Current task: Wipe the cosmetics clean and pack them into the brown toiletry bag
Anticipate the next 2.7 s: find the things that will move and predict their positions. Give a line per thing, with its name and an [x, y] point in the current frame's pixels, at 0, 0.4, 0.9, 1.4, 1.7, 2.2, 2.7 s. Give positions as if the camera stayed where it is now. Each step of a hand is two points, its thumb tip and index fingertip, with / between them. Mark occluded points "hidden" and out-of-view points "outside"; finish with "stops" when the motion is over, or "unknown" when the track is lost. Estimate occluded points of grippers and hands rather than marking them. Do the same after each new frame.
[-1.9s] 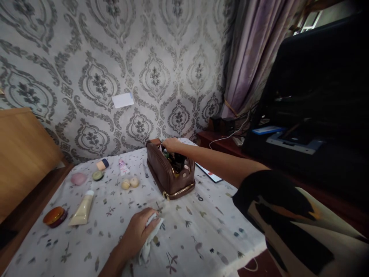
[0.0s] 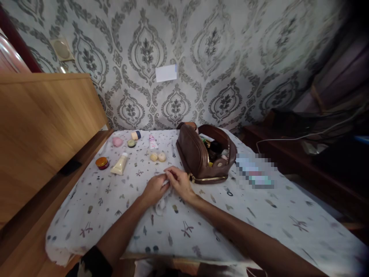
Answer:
white wet wipe: [162, 200] [156, 190] [141, 164] [140, 151] [138, 144] [136, 145] [141, 148]
left hand: [169, 183]/[172, 183] [157, 172]/[159, 173] [140, 153]/[141, 151] [139, 138]/[139, 136] [140, 133]/[138, 130] [141, 137]/[139, 130] [146, 137]/[142, 129]
right hand: [166, 172]/[164, 175] [169, 173]/[168, 176] [166, 178]/[164, 182] stops

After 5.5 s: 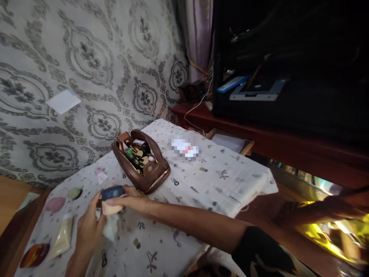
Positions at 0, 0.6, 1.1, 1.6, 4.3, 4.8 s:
white wet wipe: [111, 225] hidden hidden hidden [97, 222] [97, 224]
peach jar with dark blue lid: [112, 200] [136, 125] [131, 135] [128, 144] stops
left hand: [103, 205]/[100, 190] [124, 145]/[137, 144] [119, 144]/[125, 144] [119, 143]/[124, 144] [92, 204]/[96, 201] unknown
right hand: [102, 205]/[105, 199] [129, 130]/[134, 116] [131, 143]/[129, 131] [135, 150]/[126, 144] [137, 152]/[133, 149] [123, 142]/[123, 144]

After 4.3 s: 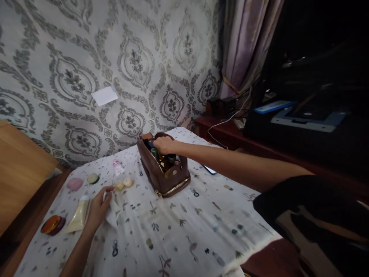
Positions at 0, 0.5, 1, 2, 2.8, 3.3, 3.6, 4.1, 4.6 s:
white wet wipe: [112, 211] [113, 212] [113, 213] [110, 213] [75, 203] [99, 214] [126, 225] [123, 234] [129, 234]
round pink jar: [75, 184] [75, 184] [75, 184] [75, 184] [76, 182] [104, 190] [132, 199] [126, 207] [133, 201]
right hand: [161, 153]/[157, 149] [149, 141]/[148, 142] [151, 143]/[150, 143] [115, 203]/[117, 209] [129, 214]/[126, 218] [125, 212]/[122, 194] [127, 216]/[129, 190] [123, 223]/[125, 200] [129, 215]/[135, 193]

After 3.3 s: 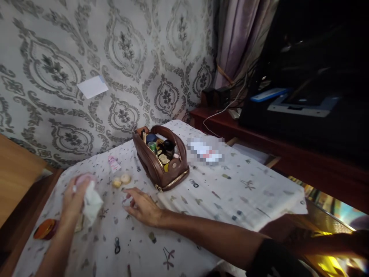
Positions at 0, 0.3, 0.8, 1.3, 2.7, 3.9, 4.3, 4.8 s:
white wet wipe: [97, 214] [127, 223] [124, 233] [131, 231] [124, 239] [133, 197] [128, 197] [129, 200]
round pink jar: [100, 189] [131, 196] [125, 206] [133, 199] [134, 211] [136, 205] [135, 205] [138, 202]
right hand: [125, 210]/[121, 192] [128, 214]/[128, 187] [124, 222]/[124, 197] [129, 213]/[134, 190] [128, 232]/[126, 200] [134, 219]/[132, 195] [133, 219]/[132, 191] [134, 215]/[137, 195]

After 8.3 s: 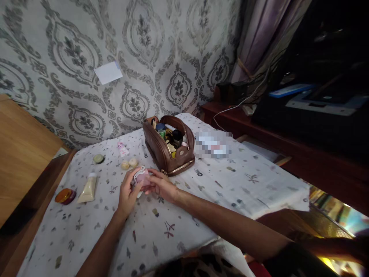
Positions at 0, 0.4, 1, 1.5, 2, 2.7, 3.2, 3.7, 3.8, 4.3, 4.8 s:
white wet wipe: [139, 175] [138, 177] [136, 178] [137, 182] [139, 182] [163, 159] [160, 147] stops
round pink jar: [144, 179] [144, 180] [143, 177] [144, 177] [148, 174] [175, 152] [182, 120] [169, 120] [168, 122] [165, 129] [167, 133]
left hand: [142, 180]/[141, 168] [138, 178]/[140, 170] [140, 179]/[138, 168] [140, 177]/[139, 167] [141, 171]/[142, 168] [158, 151]/[162, 157] [157, 137]/[165, 132] [156, 139]/[162, 135] stops
right hand: [144, 176]/[142, 171] [145, 177]/[147, 175] [145, 175]/[143, 177] [142, 186]/[144, 167] [144, 185]/[144, 164] [168, 159]/[170, 146] [179, 128]/[183, 113] [168, 128]/[167, 117] [168, 129]/[166, 120] [165, 132]/[164, 128] [168, 134]/[161, 127]

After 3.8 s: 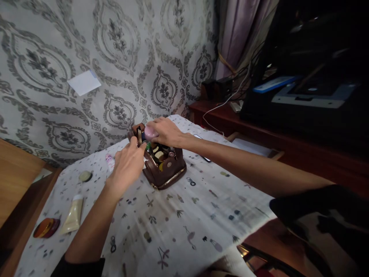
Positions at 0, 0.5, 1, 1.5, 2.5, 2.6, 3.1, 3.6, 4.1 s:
white wet wipe: [144, 162] [144, 162] [144, 162] [135, 175] [116, 206] [112, 209] [121, 206] [99, 207] [78, 208]
round pink jar: [151, 131] [150, 138] [153, 142] stops
left hand: [139, 153]/[145, 147] [138, 153]/[144, 146] [138, 152]/[145, 146] [135, 156]/[143, 144] [107, 193]/[111, 186] [104, 195]/[108, 189] [124, 205]/[123, 199] [94, 203]/[100, 194] [81, 208]/[70, 204]
right hand: [152, 139]/[149, 129] [150, 141]/[149, 137] [154, 143]/[146, 137] [156, 141]/[154, 141] outside [110, 264]/[107, 266] [114, 207]/[121, 209] [114, 210]/[121, 211] [116, 211]/[121, 214]

